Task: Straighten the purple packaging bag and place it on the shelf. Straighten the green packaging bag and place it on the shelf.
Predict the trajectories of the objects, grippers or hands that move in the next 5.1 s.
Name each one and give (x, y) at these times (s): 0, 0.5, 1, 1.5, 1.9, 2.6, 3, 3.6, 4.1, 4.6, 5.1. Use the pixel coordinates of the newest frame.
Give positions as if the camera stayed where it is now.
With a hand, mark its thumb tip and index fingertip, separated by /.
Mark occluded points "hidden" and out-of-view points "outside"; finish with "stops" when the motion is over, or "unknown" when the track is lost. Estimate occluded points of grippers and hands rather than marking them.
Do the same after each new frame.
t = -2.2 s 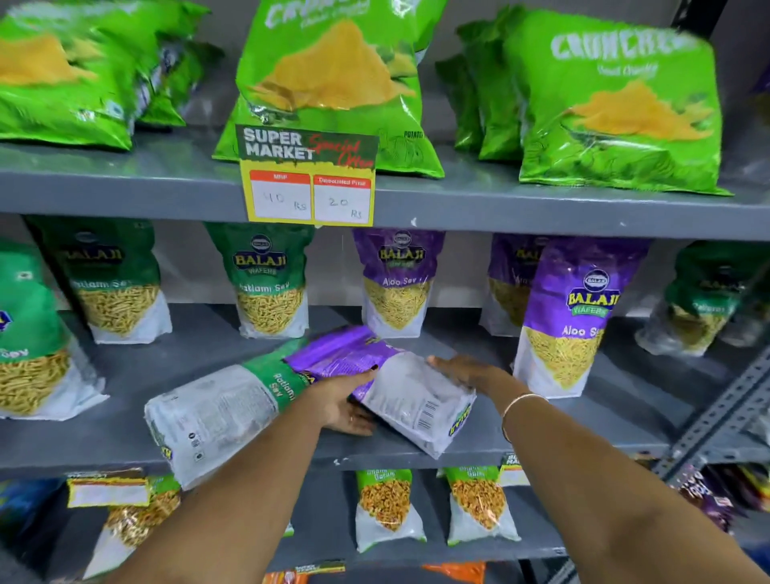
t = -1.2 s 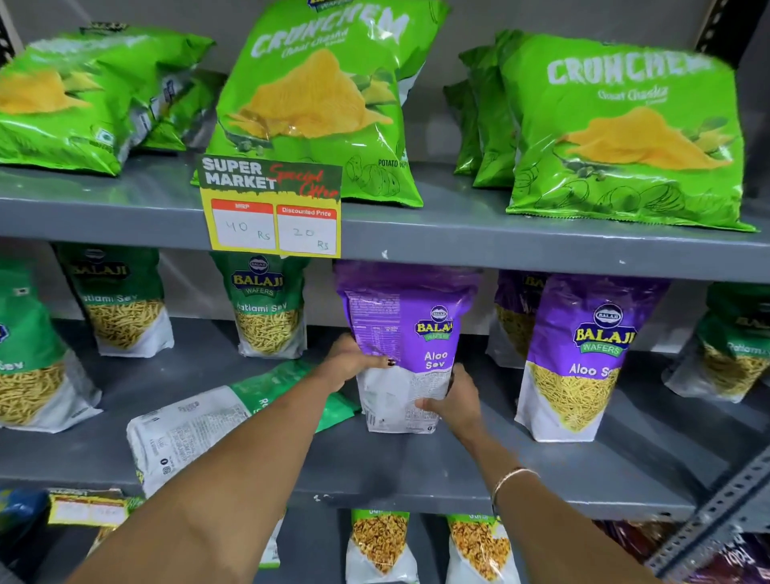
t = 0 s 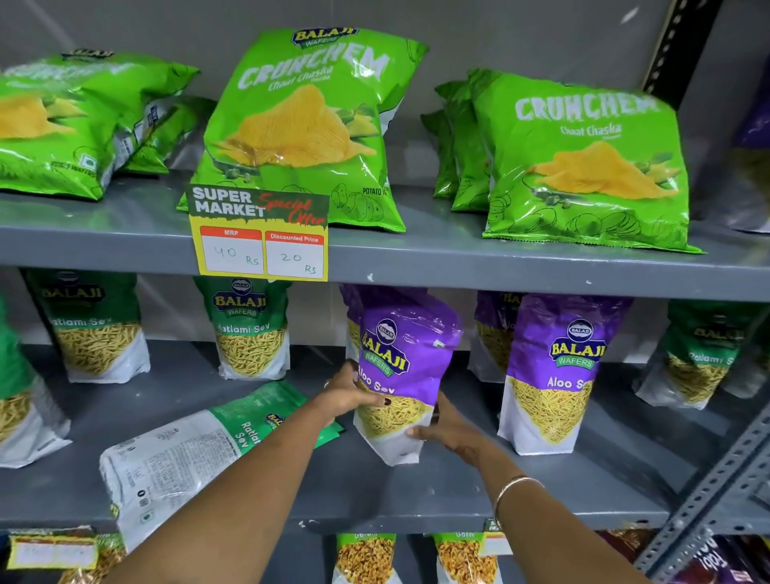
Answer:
green Ratlami Sev bag: (205, 455) (205, 455) (242, 452) (209, 461) (213, 378) (213, 361) (214, 373) (221, 370) (223, 365) (216, 365) (216, 365)
left hand: (382, 406)/(363, 377) (380, 414)/(361, 381) (269, 394)/(257, 392) (187, 437)/(182, 446) (184, 399)/(196, 376) (161, 403)/(178, 386) (189, 417)/(195, 367) (191, 410)/(195, 381) (200, 412)/(191, 388) (167, 427)/(161, 415) outside
right hand: (408, 437)/(414, 401) (412, 428)/(417, 397) (370, 444)/(370, 456) (225, 444)/(236, 449) (225, 375)/(238, 370) (236, 368)/(249, 390) (218, 434)/(242, 388) (231, 427)/(247, 402) (228, 424)/(253, 389) (226, 442)/(244, 452) (7, 442)/(72, 417)

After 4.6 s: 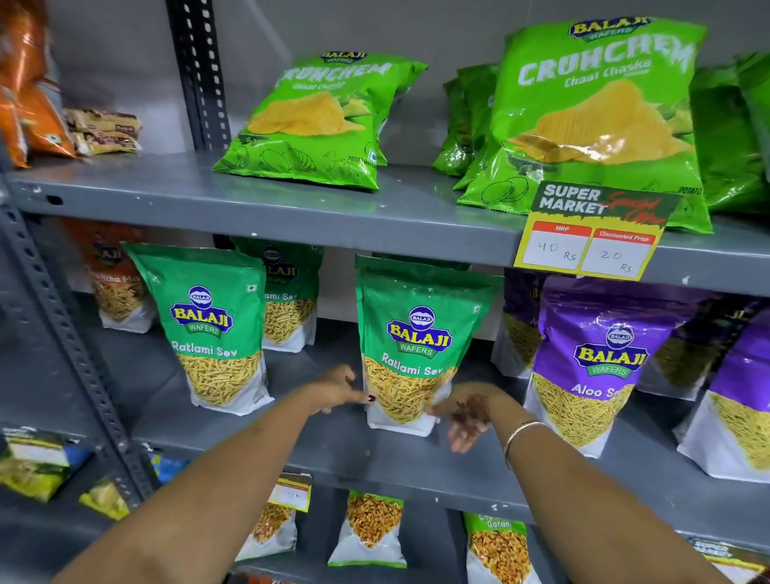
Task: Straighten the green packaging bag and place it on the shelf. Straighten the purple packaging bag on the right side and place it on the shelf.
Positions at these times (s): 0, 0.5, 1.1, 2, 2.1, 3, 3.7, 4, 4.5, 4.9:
green Ratlami Sev bag: (416, 347) (416, 347) (416, 347) (416, 347) (416, 347) (409, 368) (410, 379) (411, 378) (392, 380) (392, 380)
green Ratlami Sev bag: (207, 328) (207, 328) (223, 344) (209, 358) stops
left hand: (365, 398)/(349, 386) (198, 398)/(191, 390) (203, 412)/(207, 381) (186, 459)/(166, 464) (220, 465)/(187, 475) (379, 438)/(360, 411) (376, 449)/(358, 420) (377, 452)/(360, 420) (458, 519)/(449, 528) (575, 430)/(535, 401)
right hand: (424, 419)/(435, 430) (248, 394)/(279, 378) (233, 408)/(265, 390) (268, 435)/(303, 430) (312, 444)/(329, 454) (413, 440)/(441, 410) (408, 453)/(443, 425) (413, 454)/(444, 426) (536, 462)/(554, 468) (587, 425)/(592, 405)

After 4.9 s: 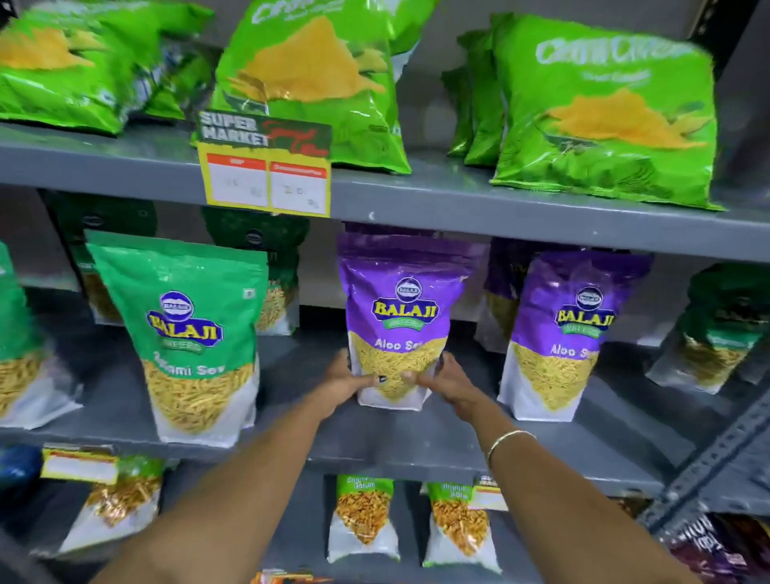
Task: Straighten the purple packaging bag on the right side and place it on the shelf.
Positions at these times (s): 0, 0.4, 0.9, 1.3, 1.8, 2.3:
purple Aloo Sev bag: (403, 323) (398, 349) (399, 362) stops
purple Aloo Sev bag: (565, 335) (565, 335) (565, 335) (565, 335) (554, 335) (569, 357)
left hand: (385, 384)/(363, 361) (386, 418)/(359, 385) (378, 427)/(350, 393) (425, 483)/(404, 495) (551, 394)/(500, 369) (545, 421)/(537, 402)
right hand: (400, 379)/(421, 362) (401, 409)/(417, 379) (407, 424)/(413, 399) (472, 414)/(499, 402) (573, 385)/(573, 360) (585, 423)/(582, 393)

